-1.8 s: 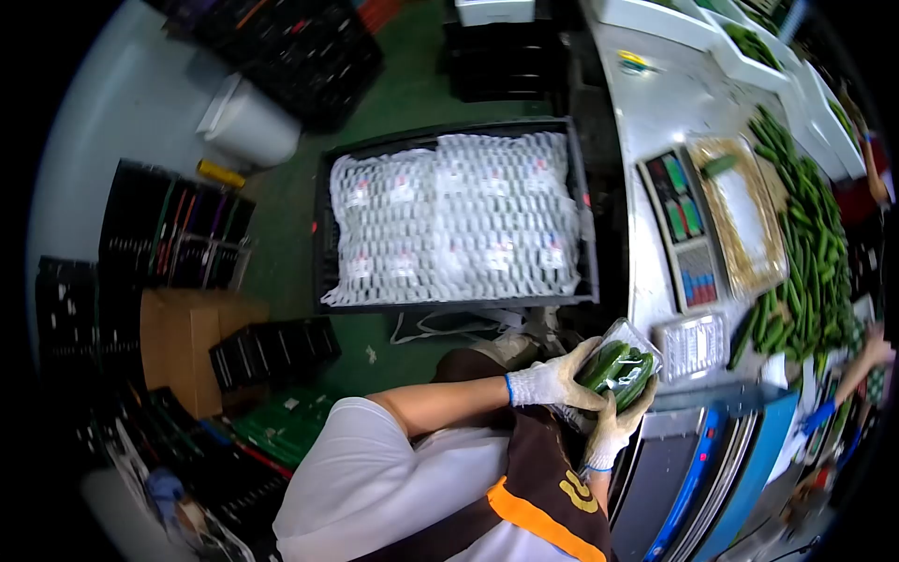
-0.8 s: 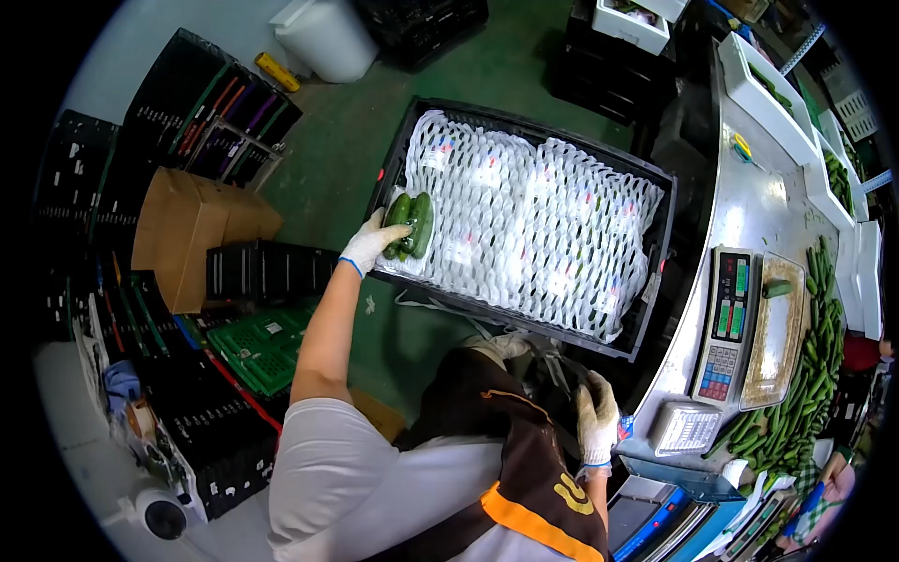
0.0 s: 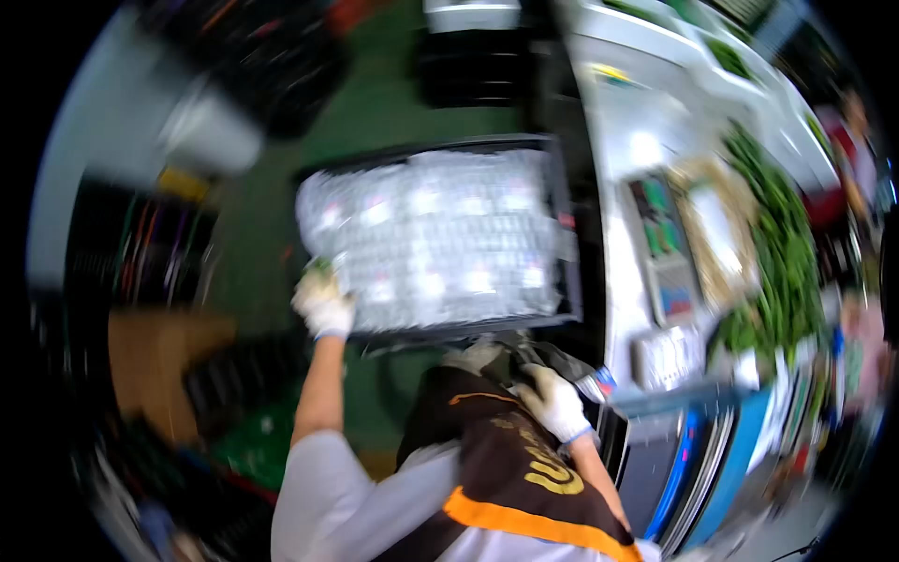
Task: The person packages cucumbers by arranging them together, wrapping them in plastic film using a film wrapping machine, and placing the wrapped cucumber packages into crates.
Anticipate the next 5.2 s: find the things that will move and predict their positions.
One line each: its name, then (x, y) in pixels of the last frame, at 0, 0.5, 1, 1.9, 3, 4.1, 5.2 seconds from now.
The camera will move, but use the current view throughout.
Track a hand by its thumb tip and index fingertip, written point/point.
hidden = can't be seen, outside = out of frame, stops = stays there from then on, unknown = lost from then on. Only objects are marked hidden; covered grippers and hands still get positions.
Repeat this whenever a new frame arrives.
tray of cucumbers: hidden (675, 544) (675, 544) outside outside (735, 503) (728, 495)
left hand: (351, 295)/(326, 264) (527, 225)/(530, 192) (672, 532)/(694, 531) outside outside/(712, 549) (727, 508)/(741, 507) (751, 473)/(756, 457)
right hand: (523, 388)/(528, 369) (584, 447)/(590, 432) outside outside outside (727, 514)/(728, 514) (735, 514)/(732, 510)

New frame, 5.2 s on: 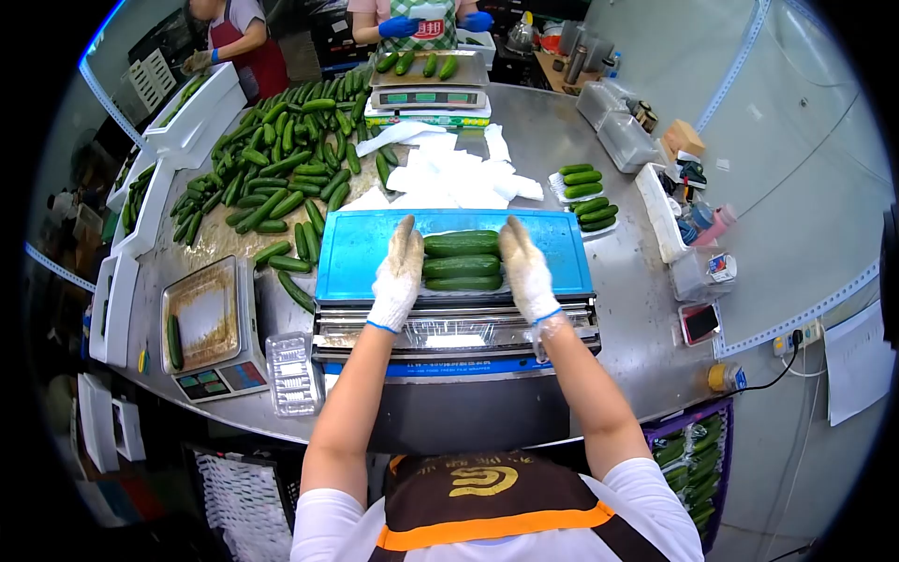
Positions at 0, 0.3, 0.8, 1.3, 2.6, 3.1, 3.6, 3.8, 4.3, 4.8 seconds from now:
clear plastic wrapping film: (457, 332) (457, 332) (457, 332) (457, 332) (457, 332) (457, 332) (457, 332) (457, 332) (468, 327) (486, 311)
left hand: (418, 234)/(409, 217) (420, 246)/(408, 230) (418, 258)/(404, 235) (489, 285)/(488, 218) (453, 246)/(444, 229) (448, 235)/(436, 225) (447, 238)/(439, 231) (423, 236)/(405, 217) (417, 327)/(391, 332) (324, 295)/(329, 329)
right hand: (501, 231)/(511, 220) (482, 243)/(500, 218) (496, 243)/(499, 228) (523, 234)/(522, 226) (487, 229)/(504, 218) (491, 233)/(490, 223) (490, 237)/(488, 227) (520, 235)/(521, 213) (553, 318)/(583, 280) (631, 290)/(613, 288)

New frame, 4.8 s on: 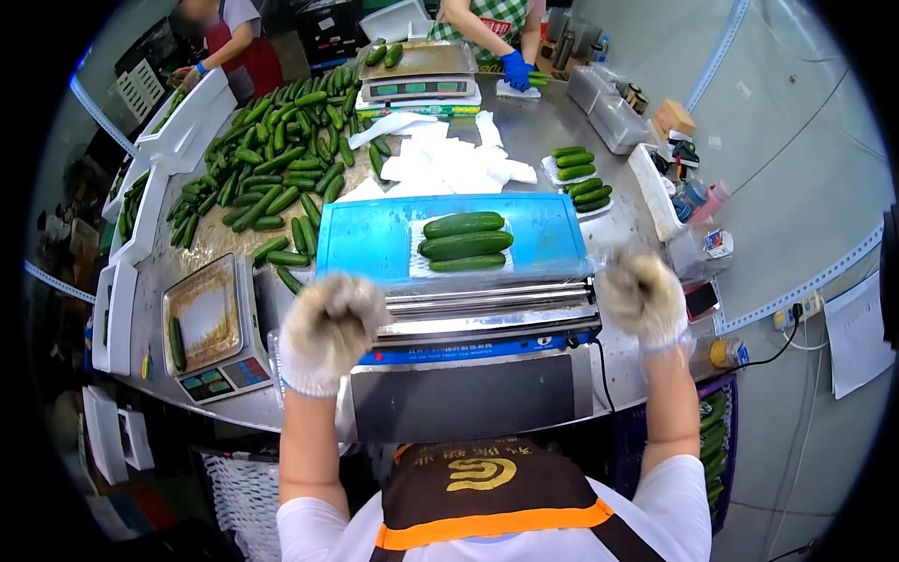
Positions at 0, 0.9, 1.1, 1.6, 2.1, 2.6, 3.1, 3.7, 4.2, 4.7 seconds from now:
tray of cucumbers: (465, 242) (468, 241) (471, 266) (483, 422) (497, 447) (487, 414) (391, 493) (255, 561) outside outside
clear plastic wrapping film: (485, 288) (468, 271) (472, 300) (471, 353) (464, 314) stops
left hand: (323, 274)/(329, 309) (448, 263)/(408, 231) (443, 282)/(406, 253) (423, 397)/(448, 397) (448, 415)/(477, 407) (418, 401)/(457, 393) (408, 523)/(357, 471) (264, 560)/outside outside outside
right hand: (628, 259)/(609, 257) (496, 250)/(509, 239) (510, 268)/(515, 263) (535, 431)/(527, 405) (483, 418)/(469, 426) (524, 368)/(503, 381) (383, 448)/(385, 453) (294, 499)/(304, 495) (306, 510)/(311, 504) (333, 504)/(338, 493)

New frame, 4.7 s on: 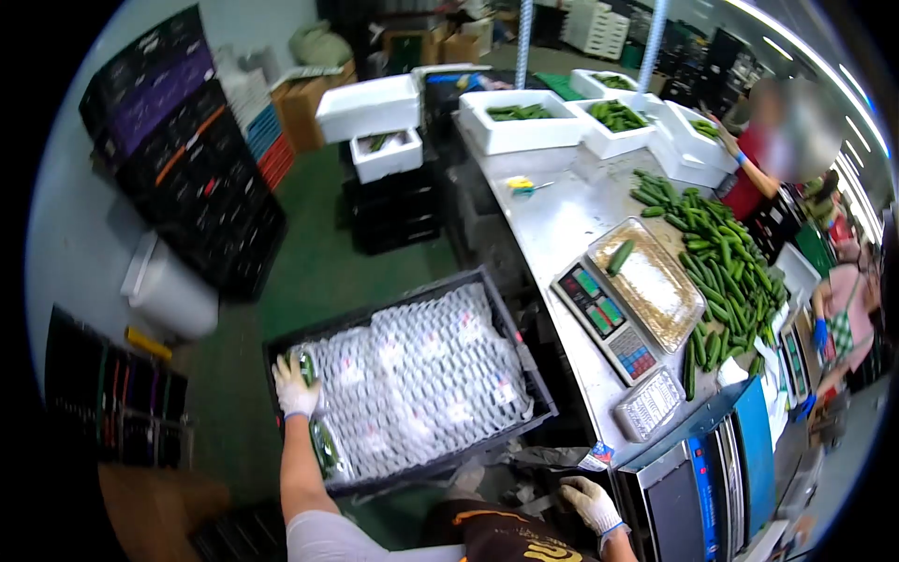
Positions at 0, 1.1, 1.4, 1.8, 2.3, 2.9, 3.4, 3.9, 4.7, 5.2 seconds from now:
tray of cucumbers: (763, 513) (763, 513) (742, 540) (726, 553) outside outside (760, 468) (758, 470) (769, 473) (769, 473)
left hand: (317, 381)/(292, 354) (735, 514)/(755, 499) (739, 544)/(757, 531) outside outside outside (772, 456)/(769, 439) (772, 453)/(772, 444) (741, 449)/(739, 439) (739, 479)/(730, 482)
right hand: (563, 490)/(562, 485) outside (734, 553)/(752, 536) outside/(731, 549) outside outside (774, 479)/(770, 477) (777, 471)/(771, 466) (749, 540)/(756, 538) (739, 555)/(736, 547)

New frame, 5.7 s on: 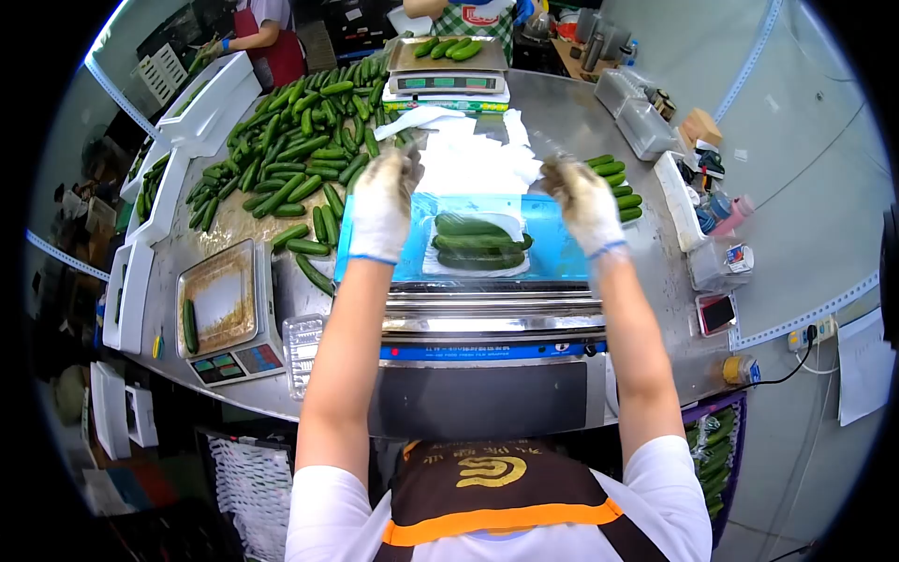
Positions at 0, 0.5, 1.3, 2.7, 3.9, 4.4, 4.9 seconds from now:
tray of cucumbers: (479, 243) (485, 241) (490, 417) (434, 398) (230, 451) stops
clear plastic wrapping film: (482, 225) (481, 276) (484, 350) (483, 314) stops
left hand: (393, 153)/(404, 161) (467, 265)/(428, 224) (434, 390)/(453, 398) (465, 417)/(434, 385) (230, 443)/(232, 460) (229, 441)/(225, 461) (226, 392)/(211, 396)
right hand: (564, 161)/(552, 159) (513, 259)/(539, 236) (547, 397)/(532, 397) (480, 402)/(477, 374) (391, 401)/(392, 396) (394, 410)/(394, 402) (511, 394)/(505, 385)

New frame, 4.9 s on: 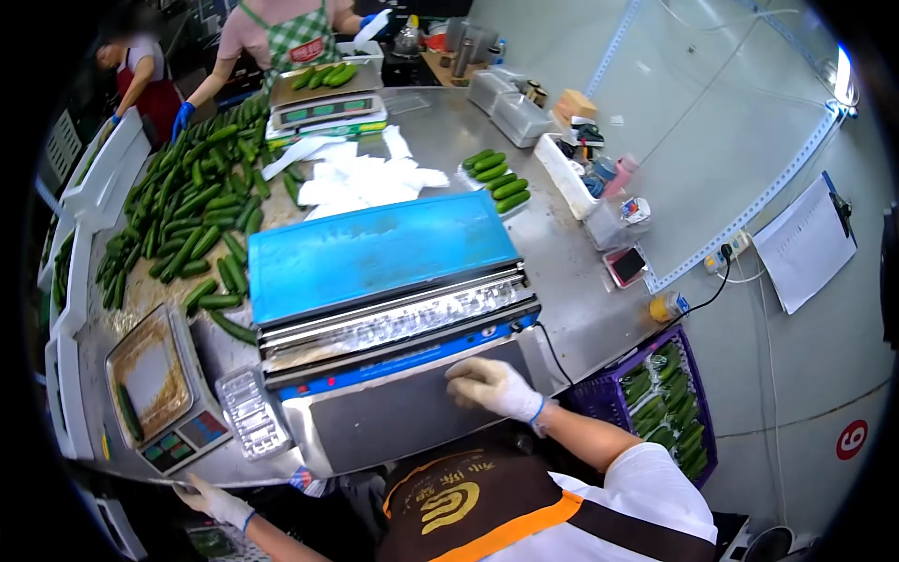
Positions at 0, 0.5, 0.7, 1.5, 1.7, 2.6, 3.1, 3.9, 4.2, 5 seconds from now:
tray of cucumbers: (508, 191) (508, 191) (503, 194) (575, 303) (583, 304) (584, 274) (419, 243) (378, 257) stops
left hand: (184, 472)/(172, 482) (324, 366)/(291, 352) (355, 369)/(322, 354) (574, 313)/(564, 297) (570, 312)/(539, 295) (592, 288)/(559, 242) (409, 258)/(352, 231) (354, 224)/(334, 253) (358, 225)/(335, 251) (363, 259)/(343, 243)
right hand: (457, 384)/(448, 378) (533, 221)/(535, 200) (515, 210)/(502, 176) (578, 313)/(577, 279) (595, 291)/(607, 273) (602, 258)/(589, 253) (445, 210)/(441, 205) (399, 226)/(402, 226) (400, 227)/(401, 226) (401, 220)/(402, 207)

